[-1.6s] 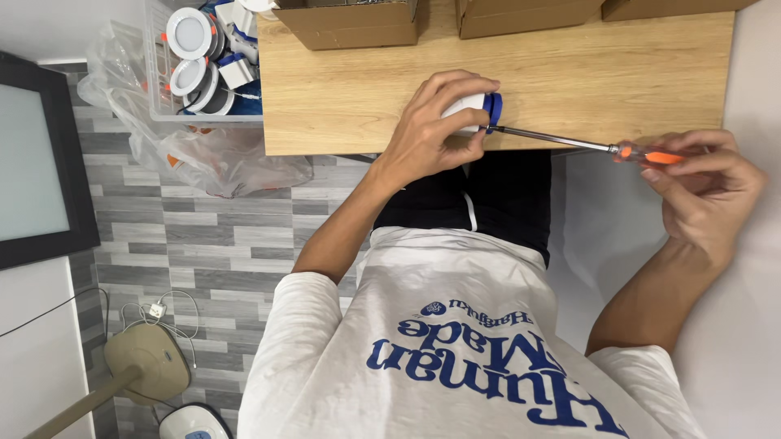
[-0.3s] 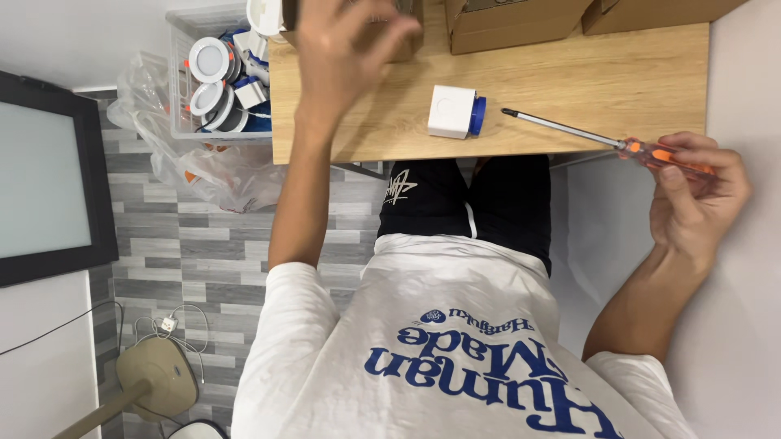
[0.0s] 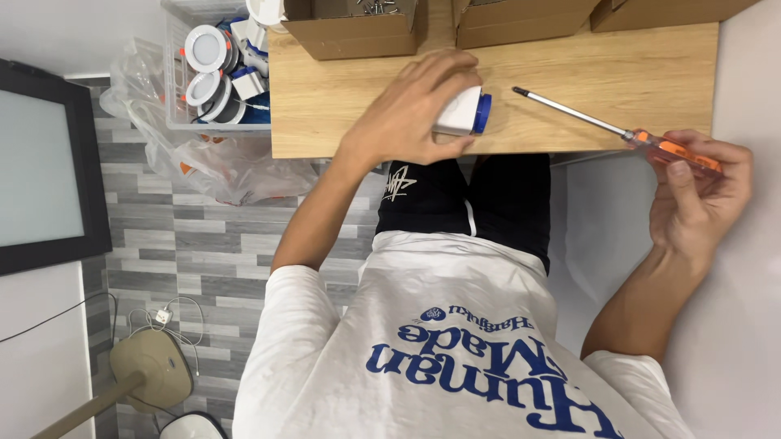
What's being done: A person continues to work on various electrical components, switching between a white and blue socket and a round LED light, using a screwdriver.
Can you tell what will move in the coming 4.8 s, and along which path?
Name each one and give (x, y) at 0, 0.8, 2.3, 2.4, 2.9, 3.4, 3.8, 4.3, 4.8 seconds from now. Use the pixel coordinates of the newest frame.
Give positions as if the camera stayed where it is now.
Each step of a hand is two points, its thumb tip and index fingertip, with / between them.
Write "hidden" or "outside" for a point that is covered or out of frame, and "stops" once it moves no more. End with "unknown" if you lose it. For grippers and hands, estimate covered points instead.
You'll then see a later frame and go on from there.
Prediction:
orange-handled screwdriver: (622, 133) (600, 148) stops
left hand: (473, 142)/(481, 81) (482, 136)/(481, 115) (478, 128)/(487, 118) stops
right hand: (674, 160)/(696, 150) (676, 151)/(675, 148) (625, 159)/(651, 154) (629, 158)/(644, 130) (632, 147)/(644, 139) (647, 136)/(639, 131) (634, 154)/(656, 149) (654, 130)/(635, 149) (628, 165)/(667, 137)

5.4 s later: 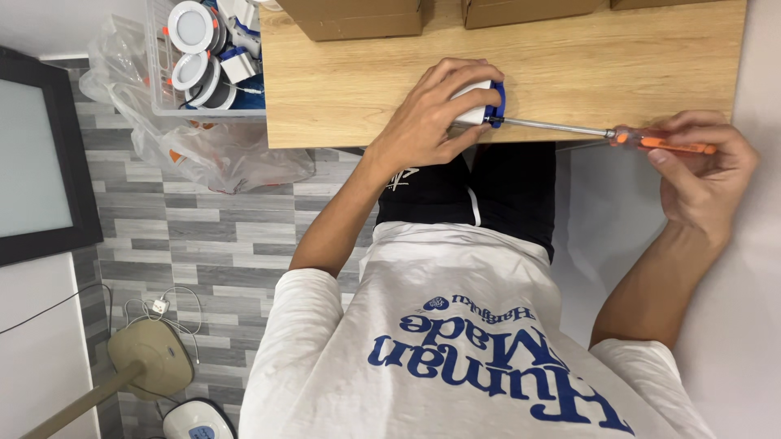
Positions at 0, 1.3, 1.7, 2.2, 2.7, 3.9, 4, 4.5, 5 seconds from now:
orange-handled screwdriver: (608, 134) (610, 140) (604, 148) (613, 149) (610, 140) (628, 98) (622, 101) (579, 75) (564, 72)
white socket housing: (471, 104) (471, 104) (470, 104) (470, 107) (469, 99) (467, 95) (467, 95) (476, 93) (479, 89)
left hand: (485, 121)/(499, 107) (484, 122)/(497, 107) (484, 122)/(497, 106) (484, 124)/(495, 103) (499, 121)/(494, 79) unknown
right hand: (652, 152)/(675, 141) (648, 156)/(676, 143) (651, 149)/(650, 148) (650, 167)/(672, 164) (648, 160)/(669, 161) (653, 119)/(681, 111) (644, 117)/(670, 108) (592, 93)/(603, 82) (482, 127)/(497, 57)

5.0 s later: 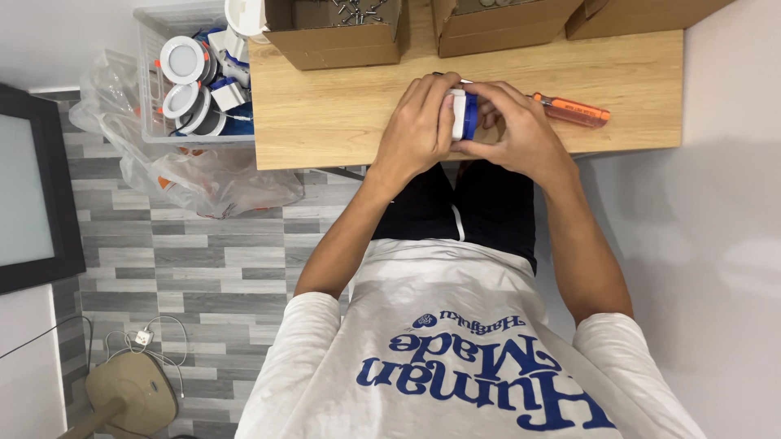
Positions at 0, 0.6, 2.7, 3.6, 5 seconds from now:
orange-handled screwdriver: (527, 99) (527, 99) (527, 99) (527, 99) (499, 191)
white socket housing: (450, 115) hidden (403, 112) stops
blue and black lidded socket: (470, 116) (463, 121) (467, 115) (468, 147) (449, 102)
left hand: (450, 99)/(457, 80) (436, 97)/(436, 82) outside (484, 173)/(458, 126) (420, 88)/(456, 70)
right hand: (455, 148)/(464, 87) (448, 146)/(472, 90) (461, 145)/(496, 91) (464, 175)/(508, 131) (503, 227)/(507, 189)

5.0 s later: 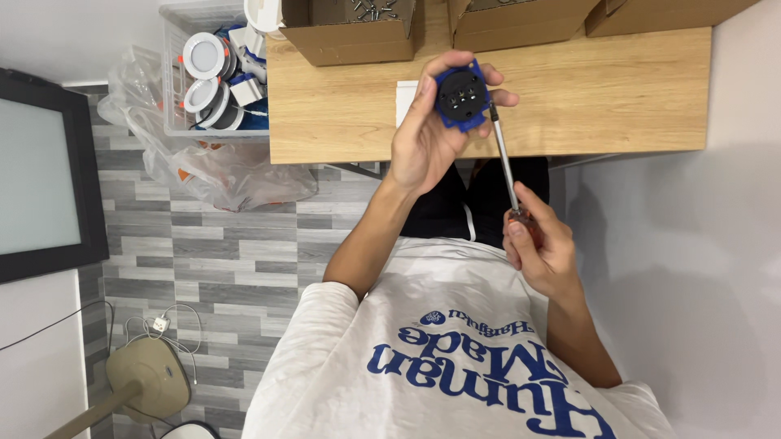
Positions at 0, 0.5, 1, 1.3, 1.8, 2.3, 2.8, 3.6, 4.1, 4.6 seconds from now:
orange-handled screwdriver: (511, 189) (518, 189) (506, 197) (504, 195) (502, 188) (509, 197) (498, 196) (498, 190) (490, 195) (513, 168)
blue and black lidded socket: (463, 96) (489, 98) (476, 105) (473, 106) (476, 101) (484, 109) (475, 109) (480, 110) (478, 109) (433, 74)
left hand: (432, 81)/(469, 62) (465, 79)/(504, 67) (466, 87)/(485, 85) (464, 90)/(482, 87) (468, 83)/(485, 81) (475, 90)/(495, 88) (466, 91)/(483, 88) (469, 93)/(489, 91) (467, 91)/(484, 89) (416, 85)/(437, 36)
right hand: (514, 226)/(520, 187) (518, 222)/(525, 186) (517, 232)/(515, 192) (515, 231)/(513, 192) (505, 225)/(509, 187) (523, 238)/(517, 196) (507, 238)/(507, 197) (496, 223)/(503, 197) (495, 237)/(499, 197) (519, 202)/(523, 164)

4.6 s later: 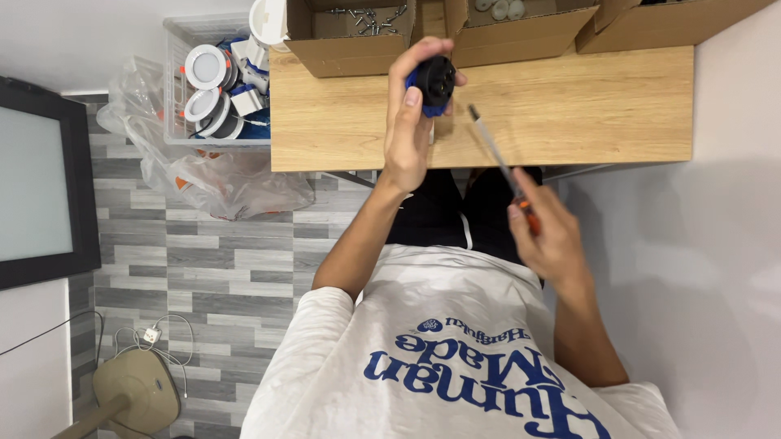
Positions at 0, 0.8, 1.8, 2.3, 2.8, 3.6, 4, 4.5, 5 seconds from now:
orange-handled screwdriver: (508, 174) (515, 139) (481, 124) stops
blue and black lidded socket: (431, 84) (448, 125) (463, 144) (474, 161) stops
left hand: (415, 94)/(435, 50) (445, 152)/(450, 90) (415, 103)/(491, 112) (443, 120)/(502, 143) (453, 121)/(502, 166) (453, 128)/(503, 148) (449, 127)/(502, 145) (458, 122)/(513, 148) (453, 124)/(508, 139)
right hand: (514, 209)/(517, 173) (518, 148)/(522, 132) (444, 180)/(465, 111) (499, 135)/(490, 139) (520, 90)/(511, 142) (512, 113)/(508, 145) (508, 117)/(495, 147) (497, 124)/(486, 133) (507, 145)/(484, 134)

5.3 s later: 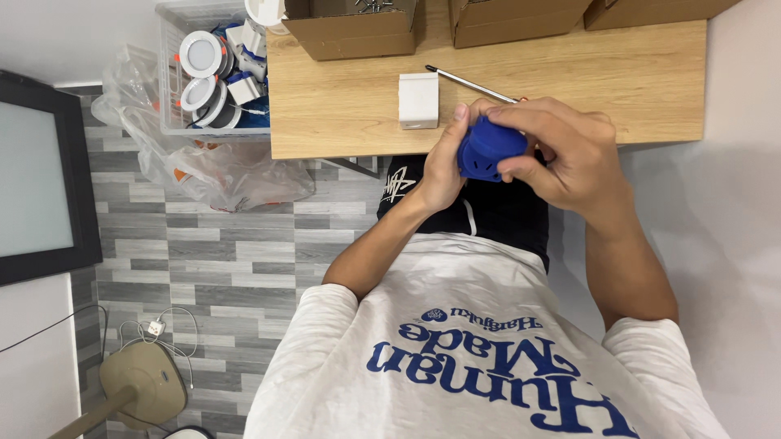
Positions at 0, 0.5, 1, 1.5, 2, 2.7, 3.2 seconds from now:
blue and black lidded socket: (489, 149) (484, 147) (493, 139) (489, 144) (503, 136) (514, 141) (510, 105)
left hand: (464, 107)/(510, 121) (454, 114)/(513, 114) (479, 141)/(503, 96) (523, 174)/(501, 102) (502, 164)/(499, 108) (503, 168)/(514, 120) (502, 138)/(498, 63)
right hand: (494, 166)/(493, 118) (476, 176)/(492, 117) (500, 165)/(518, 107) (514, 139)/(524, 116) (534, 139)/(544, 147) (544, 145)/(550, 106) (530, 126)/(546, 98)

